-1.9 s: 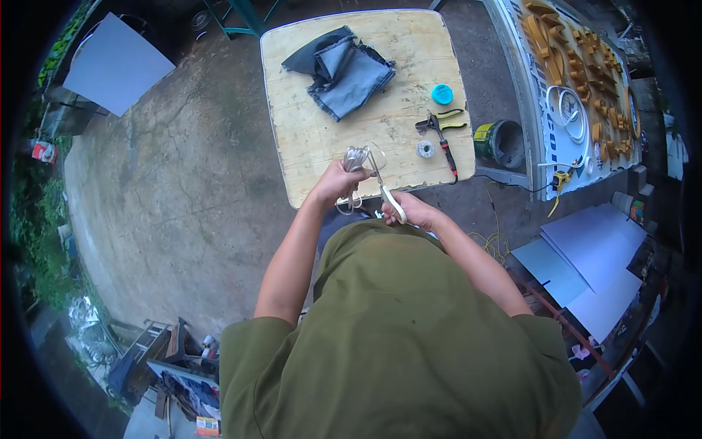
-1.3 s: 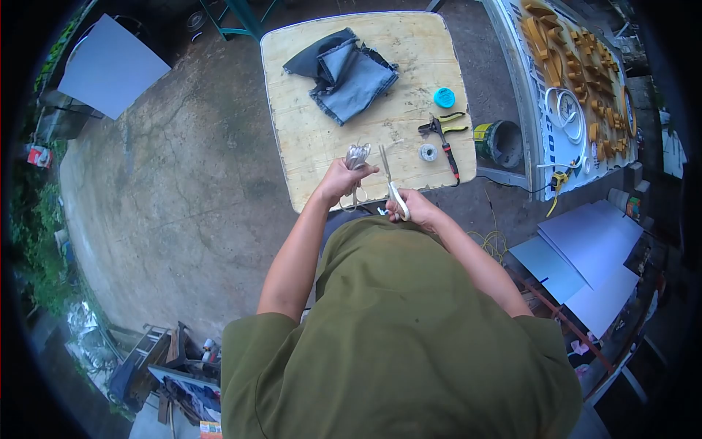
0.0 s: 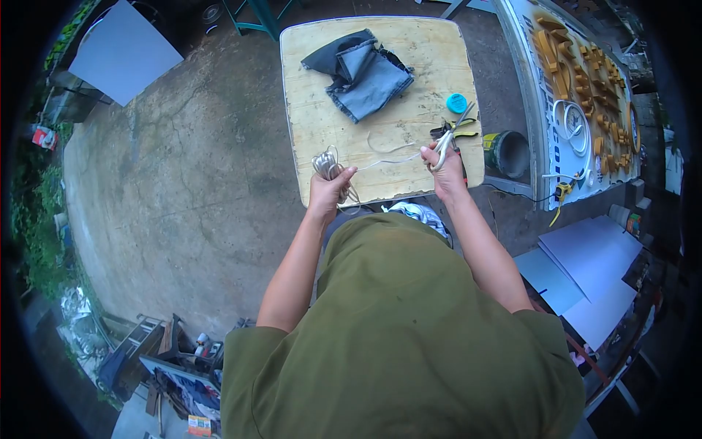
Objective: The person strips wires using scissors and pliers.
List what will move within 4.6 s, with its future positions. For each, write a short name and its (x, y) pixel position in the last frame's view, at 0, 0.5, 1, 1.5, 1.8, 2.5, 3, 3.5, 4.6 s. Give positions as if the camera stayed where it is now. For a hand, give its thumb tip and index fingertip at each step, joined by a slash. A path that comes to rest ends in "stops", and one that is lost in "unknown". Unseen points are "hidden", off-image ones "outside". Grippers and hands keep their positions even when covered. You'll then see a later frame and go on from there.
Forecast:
white-handled scissors: (450, 133) (400, 193) (382, 187) (382, 186) (384, 186) (411, 168) (414, 134) (379, 86) (390, 108)
coiled bundle of pale wire: (327, 168) (325, 159) (335, 162) (343, 159) (348, 157) (312, 96) (319, 96) stops
short piece of pale wire: (389, 161) (361, 187) (378, 165) (383, 164) (375, 180) (358, 157) (358, 157) (341, 153) (477, 225)
left hand: (353, 170)/(348, 176) (351, 159)/(346, 163) (362, 165)/(357, 167) (369, 163)/(366, 167) (372, 163)/(370, 165) (323, 103)/(306, 101) (334, 125)/(321, 114) (339, 155)/(335, 153) (467, 231)/(464, 224)
right hand: (421, 150)/(430, 146) (401, 218)/(403, 216) (375, 205)/(381, 208) (375, 202)/(378, 207) (375, 203)/(382, 209) (412, 191)/(419, 184) (410, 156)/(422, 152) (381, 109)/(385, 105) (473, 228)/(472, 224)

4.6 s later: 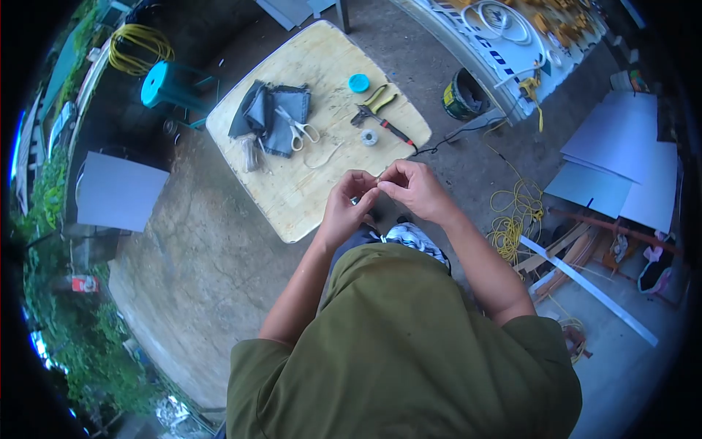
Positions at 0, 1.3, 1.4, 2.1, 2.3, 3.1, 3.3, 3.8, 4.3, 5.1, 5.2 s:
short piece of pale wire: (376, 181) (508, 274) (508, 277) (497, 280) (496, 283) (493, 285) (492, 285) (493, 288) (490, 292) (456, 290) (443, 287)
left hand: (379, 192)/(376, 186) (491, 267)/(490, 263) (491, 270)/(494, 267) (483, 275)/(485, 273) (478, 276)/(487, 277) (479, 282)/(484, 280) (479, 282)/(483, 281) (472, 282)/(484, 283) (470, 287)/(485, 288) (443, 286)/(444, 282) (426, 285)/(429, 278)
right hand: (382, 185)/(383, 182) (507, 272)/(505, 267) (507, 274)/(506, 271) (497, 278)/(496, 277) (494, 279)/(495, 279) (490, 283)/(490, 281) (489, 283)/(488, 280) (490, 285)/(490, 283) (488, 288)/(490, 289) (470, 274)/(471, 274) (461, 272)/(462, 272)

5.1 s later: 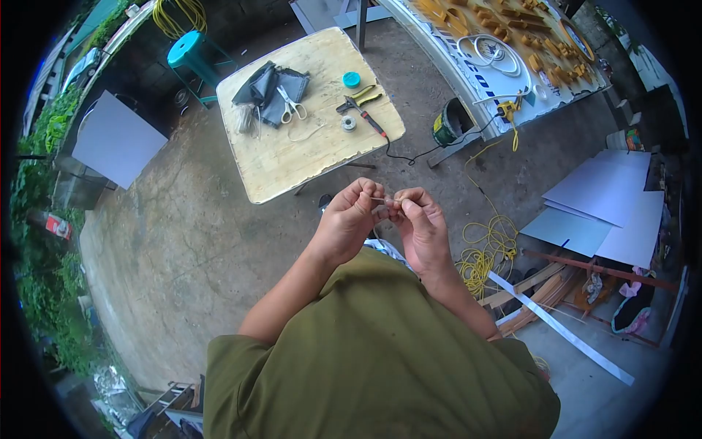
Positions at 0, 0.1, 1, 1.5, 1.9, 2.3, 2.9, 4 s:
white-handled scissors: (290, 103) (290, 103) (290, 103) (286, 101) (286, 103) (256, 110) (235, 138) (228, 140)
short piece of pale wire: (383, 200) (370, 193) (239, 148) (224, 144) (223, 128) (215, 115) (214, 124) (205, 125)
left hand: (369, 190)/(373, 192) (352, 185)/(358, 187) (238, 145)/(241, 147) (224, 143)/(224, 144) (220, 127)/(223, 128) (213, 115)/(217, 116) (212, 127)/(215, 127) (203, 128)/(205, 129)
right hand: (404, 202)/(404, 200) (394, 196)/(394, 195) (280, 129)/(281, 126) (287, 116)/(296, 107) (290, 116)/(298, 113) (252, 132)/(257, 122) (226, 169)/(244, 144) (219, 169)/(236, 145)

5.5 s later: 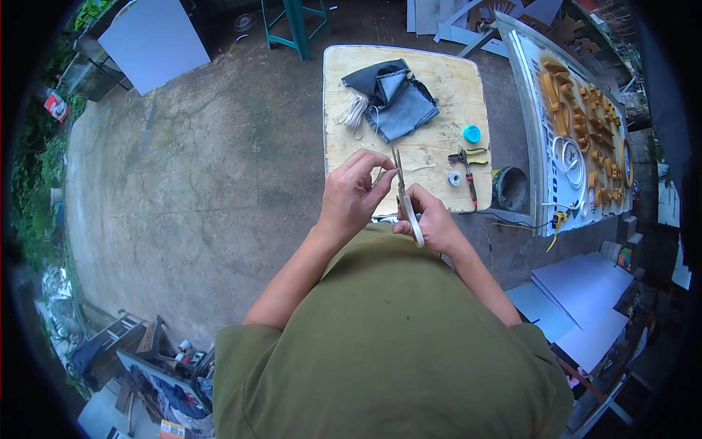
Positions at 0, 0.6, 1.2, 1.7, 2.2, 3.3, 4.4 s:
white-handled scissors: (405, 199) (404, 200) (405, 203) (406, 201) (405, 200) (385, 174) (387, 175)
short piece of pale wire: (389, 170) (391, 173) (392, 175) (321, 180) (318, 175) (374, 169) (401, 185)
left hand: (389, 174)/(387, 169) (392, 175)/(387, 176) (392, 180)/(390, 182) (388, 178)/(389, 175) (382, 175)/(385, 172) (377, 171)/(373, 174) (396, 190)/(389, 190)
right hand: (388, 230)/(405, 210) (388, 232)/(407, 212) (390, 236)/(408, 216) (392, 235)/(406, 215) (391, 232)/(407, 215) (397, 190)/(402, 179) (405, 187)/(413, 184)

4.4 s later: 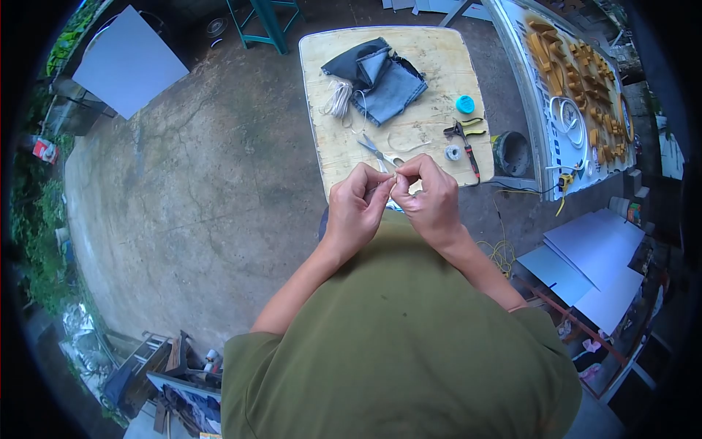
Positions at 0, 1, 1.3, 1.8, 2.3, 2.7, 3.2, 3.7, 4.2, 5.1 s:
white-handled scissors: (382, 157) (382, 157) (382, 157) (382, 157) (382, 157) (402, 163) (400, 159) (430, 116) (436, 112) (436, 112)
short piece of pale wire: (394, 176) (423, 174) (401, 152) (377, 173) hidden hidden hidden hidden hidden hidden
red and black soldering iron: (468, 150) (468, 150) (468, 150) (470, 148) (490, 143) (494, 145) (495, 142) (497, 144) (495, 141) (468, 134)
left hand: (389, 181)/(383, 183) (417, 178)/(414, 177) (408, 158)/(402, 161) (391, 173)/(370, 171) (385, 177)/(377, 178) (405, 167)/(383, 166) (412, 166)/(402, 166) (431, 120)/(424, 120) (433, 130)/(426, 116) (432, 146)/(424, 129)
right hand: (399, 177)/(406, 173) (429, 173)/(436, 167) (471, 156)/(471, 151) (468, 167)/(476, 159) (489, 161)/(493, 156) (492, 163)/(497, 158) (492, 159)/(497, 155) (496, 162)/(499, 156) (499, 159)/(502, 153) (471, 150)/(474, 144)

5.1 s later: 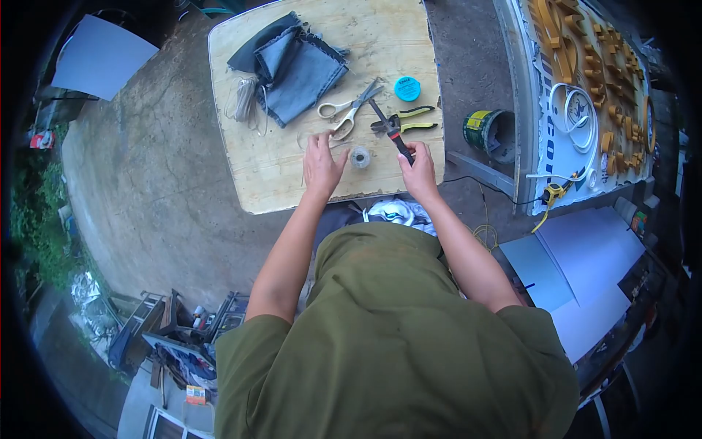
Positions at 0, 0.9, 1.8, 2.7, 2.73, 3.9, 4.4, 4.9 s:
red and black soldering iron: (395, 136) (467, 109) (423, 127) (423, 136) (421, 136) (422, 139) (427, 139) (466, 141)
small turquoise flux tub: (407, 90) (423, 108) (406, 151) (397, 158) (397, 157) (369, 121) (376, 119) (393, 85)
round turquoise lid: (407, 88) (426, 106) (410, 148) (413, 155) (415, 154) (406, 145) stops
left hand: (343, 151)/(332, 131) (430, 124)/(420, 90) (412, 168)/(403, 137) (409, 176)/(395, 144) (409, 176)/(394, 143) (369, 138)/(371, 103) (377, 136)/(378, 102) (396, 102)/(394, 72)
right hand: (401, 156)/(407, 147) (446, 127)/(457, 119) (403, 162)/(417, 139) (407, 167)/(413, 146) (409, 165)/(415, 145) (439, 157)/(436, 138) (442, 156)/(439, 138) (471, 155)/(474, 145)

